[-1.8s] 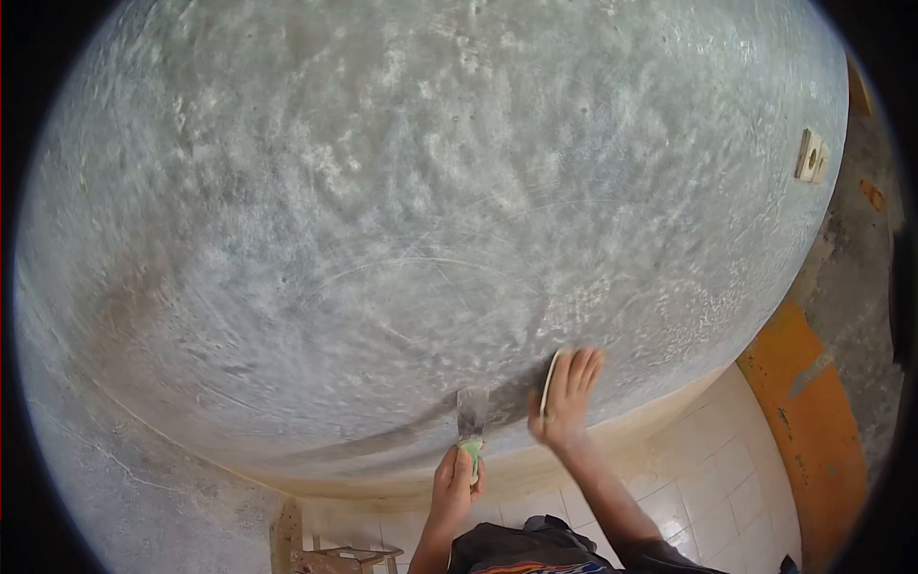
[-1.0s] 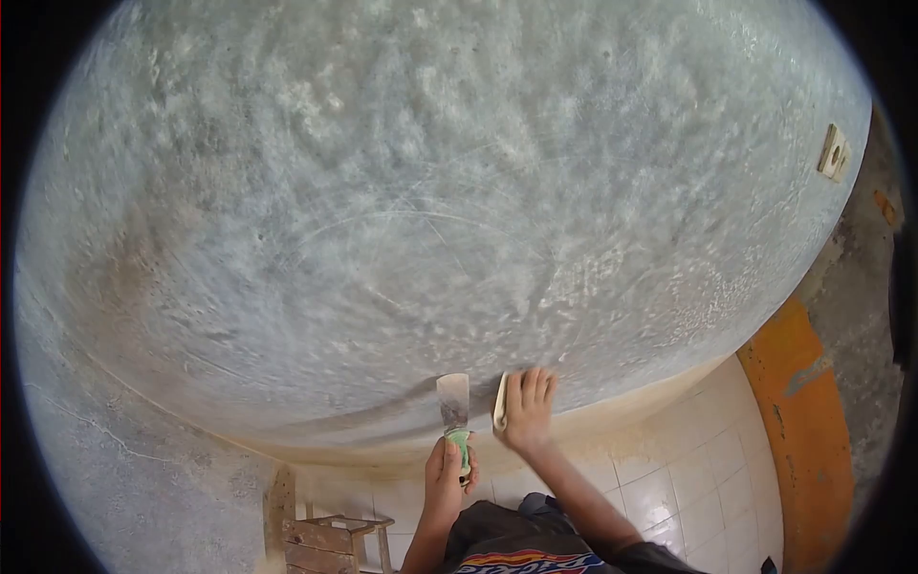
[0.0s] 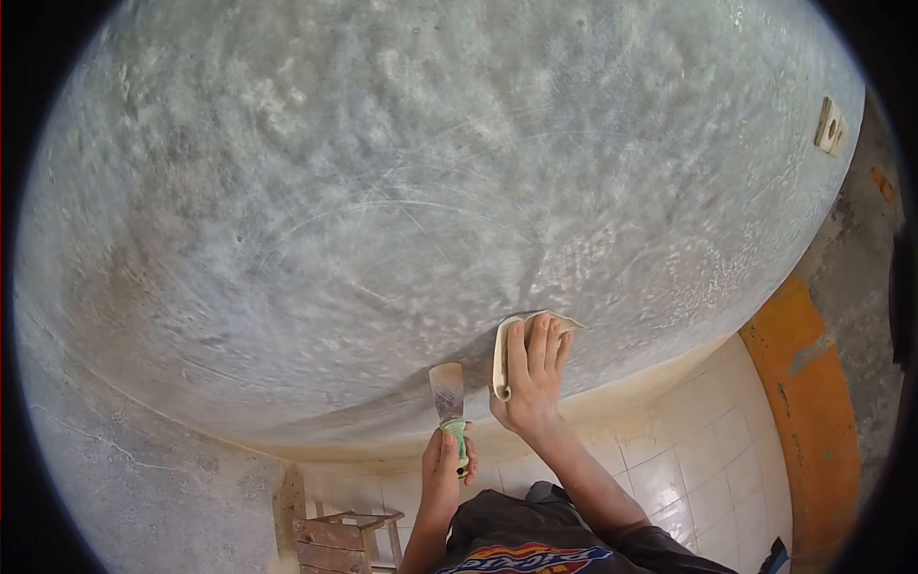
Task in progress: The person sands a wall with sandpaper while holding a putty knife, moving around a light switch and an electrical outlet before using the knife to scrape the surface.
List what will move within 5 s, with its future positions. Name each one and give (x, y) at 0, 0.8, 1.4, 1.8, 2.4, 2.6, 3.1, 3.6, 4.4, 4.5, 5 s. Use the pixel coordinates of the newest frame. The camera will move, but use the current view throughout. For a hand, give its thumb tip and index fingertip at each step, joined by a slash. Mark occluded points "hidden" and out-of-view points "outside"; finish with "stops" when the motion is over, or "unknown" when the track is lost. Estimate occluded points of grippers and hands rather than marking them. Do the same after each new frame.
putty knife with green handle: (452, 415) (446, 417) (451, 412) (455, 410) (477, 406) (490, 406) (537, 394) (560, 395) (561, 392) (559, 394) (517, 404)
folded beige sandpaper: (524, 347) (522, 335) (508, 389) (549, 366) (570, 347) (549, 377) (616, 330) (646, 295) (593, 352) (608, 330) (550, 363)
left hand: (446, 433)/(469, 430) (440, 436)/(463, 433) (448, 433)/(470, 429) (451, 430)/(472, 427) (472, 426)/(492, 424) (480, 423)/(501, 421) (535, 414)/(540, 428) (563, 412)/(578, 420) (565, 407)/(578, 418) (562, 410)/(576, 420) (516, 422)/(530, 434)
right hand: (499, 379)/(514, 330) (495, 360)/(519, 313) (491, 403)/(508, 367) (521, 372)/(559, 341) (540, 367)/(572, 330) (532, 400)/(551, 359) (584, 339)/(619, 302) (601, 315)/(642, 277) (570, 371)/(591, 330) (581, 349)/(609, 310) (526, 379)/(553, 345)

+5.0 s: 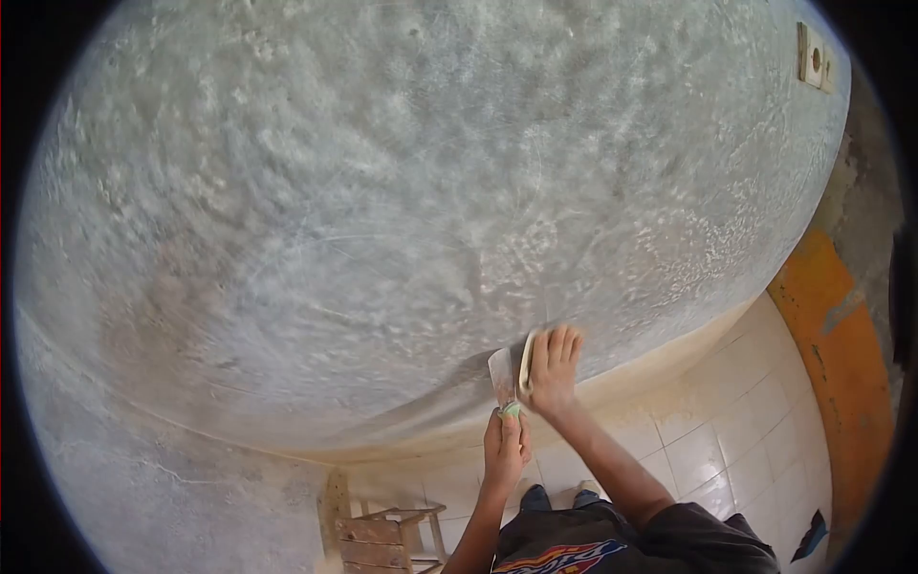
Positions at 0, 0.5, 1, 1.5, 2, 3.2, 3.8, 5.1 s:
putty knife with green handle: (506, 397) (468, 395) (494, 381) (591, 348) (641, 327) (732, 272) (770, 263) (737, 277)
folded beige sandpaper: (544, 353) (561, 344) (610, 310) (698, 254) (752, 216) (785, 216) (799, 218) (796, 185)
left hand: (505, 415)/(523, 426) (465, 418)/(481, 423) (492, 403)/(506, 408) (598, 371)/(605, 377) (648, 347)/(649, 353) (738, 285)/(737, 298) (780, 274)/(777, 283) (750, 292)/(743, 290)
right hand: (522, 371)/(544, 335) (537, 346)/(574, 320) (573, 317)/(621, 284) (659, 268)/(708, 229) (724, 233)/(761, 196) (761, 219)/(789, 197) (781, 222)/(802, 198) (783, 207)/(793, 166)

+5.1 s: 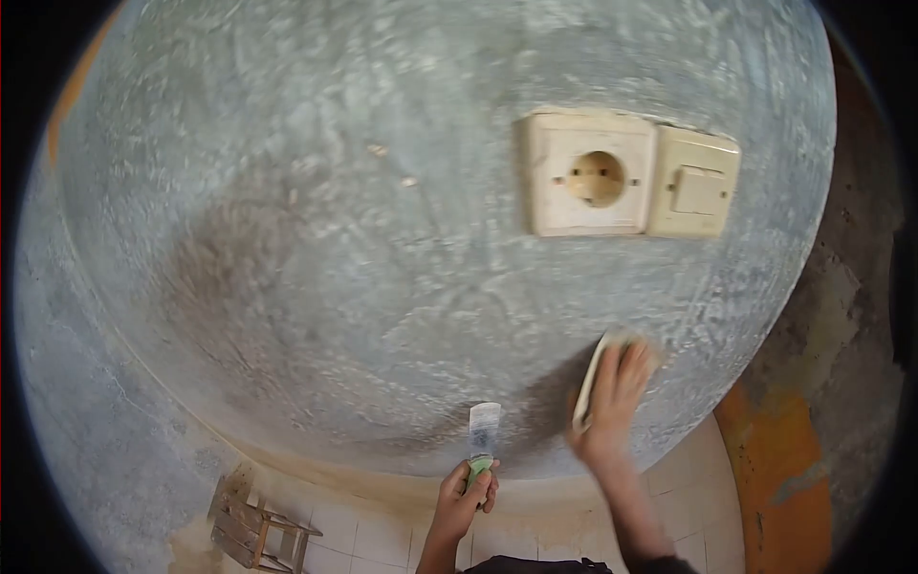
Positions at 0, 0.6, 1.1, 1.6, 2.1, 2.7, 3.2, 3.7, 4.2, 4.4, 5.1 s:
putty knife with green handle: (482, 449) (324, 428) (288, 415) (269, 402) (216, 383) (195, 378) (192, 381) (186, 382) (192, 386) (194, 388) (182, 380)
folded beige sandpaper: (610, 376) (405, 404) (284, 343) (189, 233) (178, 300) (148, 273) (193, 349) (191, 349) (174, 324) (153, 292) (144, 285)
left hand: (484, 470)/(495, 464) (318, 445)/(339, 443) (281, 433)/(304, 432) (265, 422)/(283, 419) (211, 397)/(228, 399) (189, 390)/(202, 394) (185, 390)/(200, 396) (181, 389)/(194, 395) (188, 394)/(200, 401) (190, 396)/(202, 402) (180, 386)/(188, 394)
right hand: (576, 399)/(607, 351) (391, 422)/(399, 383) (303, 370)/(264, 328) (206, 267)/(173, 214) (193, 325)/(165, 288) (160, 289)/(138, 258) (194, 356)/(190, 328) (193, 360)/(187, 331) (179, 341)/(167, 308) (161, 315)/(145, 278) (153, 307)/(136, 275)

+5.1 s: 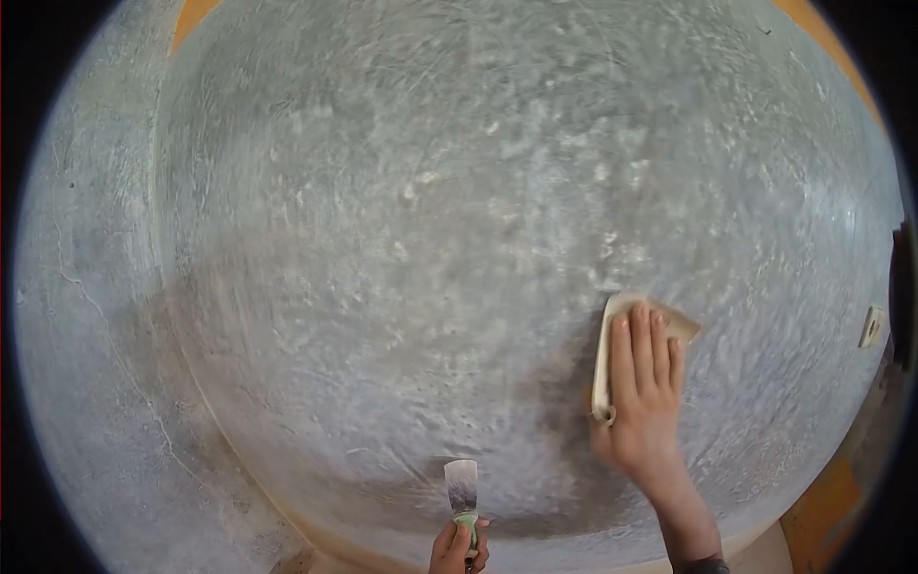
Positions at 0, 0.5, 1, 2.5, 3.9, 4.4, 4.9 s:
putty knife with green handle: (463, 508) (380, 473) (364, 471) (345, 470) (357, 477) (369, 484) (396, 492)
folded beige sandpaper: (634, 349) (451, 423) (408, 432) (418, 349) (404, 391) (448, 479) (464, 506)
left hand: (462, 520)/(481, 530) (368, 483)/(394, 494) (352, 480)/(375, 490) (339, 478)/(362, 489) (349, 483)/(367, 494) (349, 490)/(377, 503) (377, 497)/(396, 512)
right hand: (602, 393)/(614, 324) (431, 452)/(429, 401) (391, 449)/(388, 404) (382, 394)/(400, 333) (382, 418)/(399, 369) (419, 481)/(457, 460) (433, 498)/(476, 487)

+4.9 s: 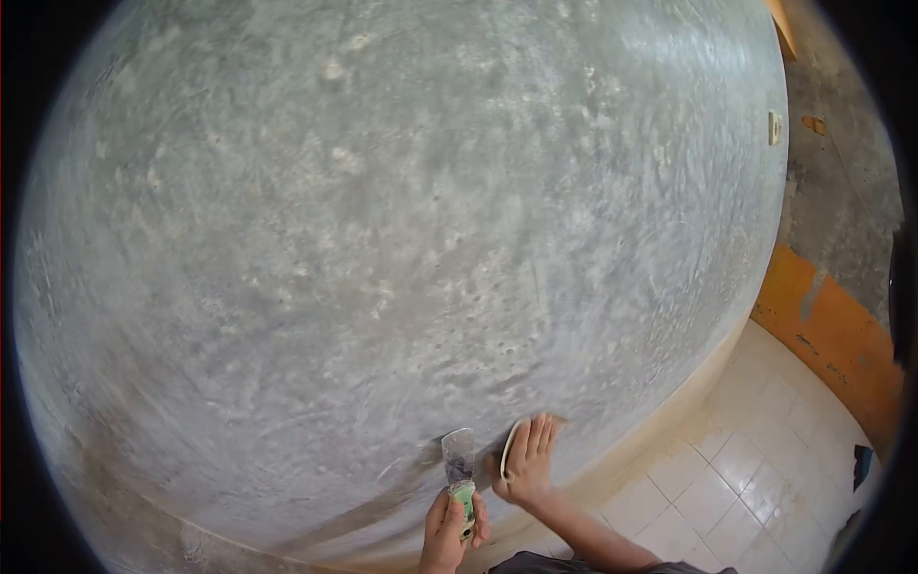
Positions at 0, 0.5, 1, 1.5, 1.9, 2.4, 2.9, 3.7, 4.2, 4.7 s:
putty knife with green handle: (460, 479) (496, 464) (565, 427) (628, 388) (646, 380) (651, 373) (662, 363) (708, 323) (719, 311) (715, 314)
folded beige sandpaper: (525, 442) (554, 437) (618, 377) (665, 338) (668, 359) (692, 322) (716, 292) (724, 282) (727, 277) (738, 245)
left hand: (451, 499)/(475, 497) (488, 484)/(507, 482) (558, 444)/(573, 448) (629, 400)/(637, 403) (648, 392)/(654, 396) (652, 382)/(656, 392) (661, 374)/(665, 383) (714, 326)/(722, 346) (725, 313)/(731, 334) (720, 317)/(726, 338)
right hand: (488, 457)/(524, 416) (520, 450)/(552, 414) (585, 395)/(619, 355) (640, 356)/(659, 317) (648, 372)/(667, 335) (675, 338)/(695, 304) (700, 302)/(719, 272) unknown

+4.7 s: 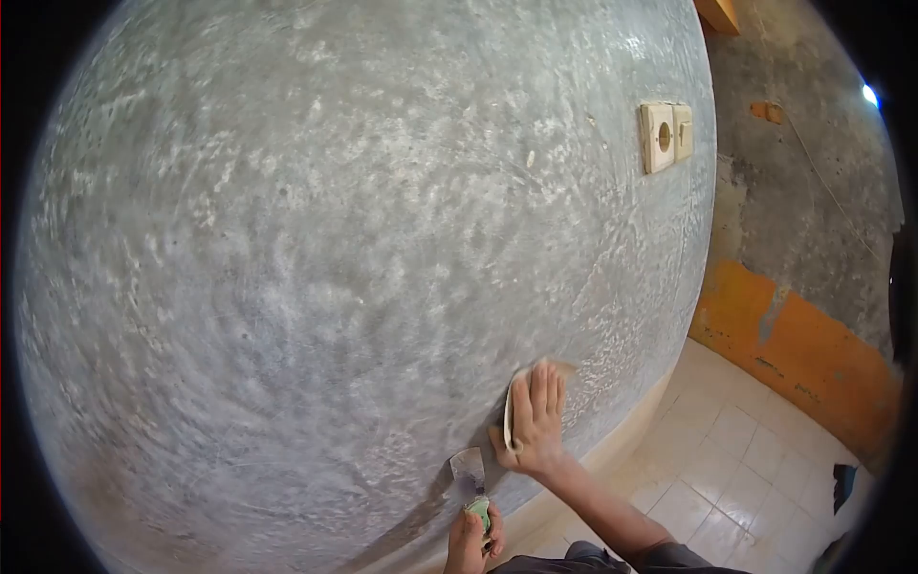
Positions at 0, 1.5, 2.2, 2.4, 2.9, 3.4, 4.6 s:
putty knife with green handle: (475, 495) (587, 413) (590, 408) (605, 397) (654, 348) (677, 318) (683, 311)
folded beige sandpaper: (529, 399) (616, 377) (656, 275) (629, 371) (668, 327) (684, 298) (719, 155)
left hand: (472, 508)/(493, 526) (595, 424)/(605, 429) (595, 420)/(606, 425) (610, 406)/(618, 414) (664, 357)/(667, 360) (687, 323)/(687, 327) (689, 312)/(693, 321)
right hand: (490, 420)/(517, 369) (596, 389)/(603, 359) (627, 307)/(648, 264) (605, 392)/(624, 353) (655, 344)/(658, 311) (673, 316)/(675, 283) (714, 177)/(716, 146)

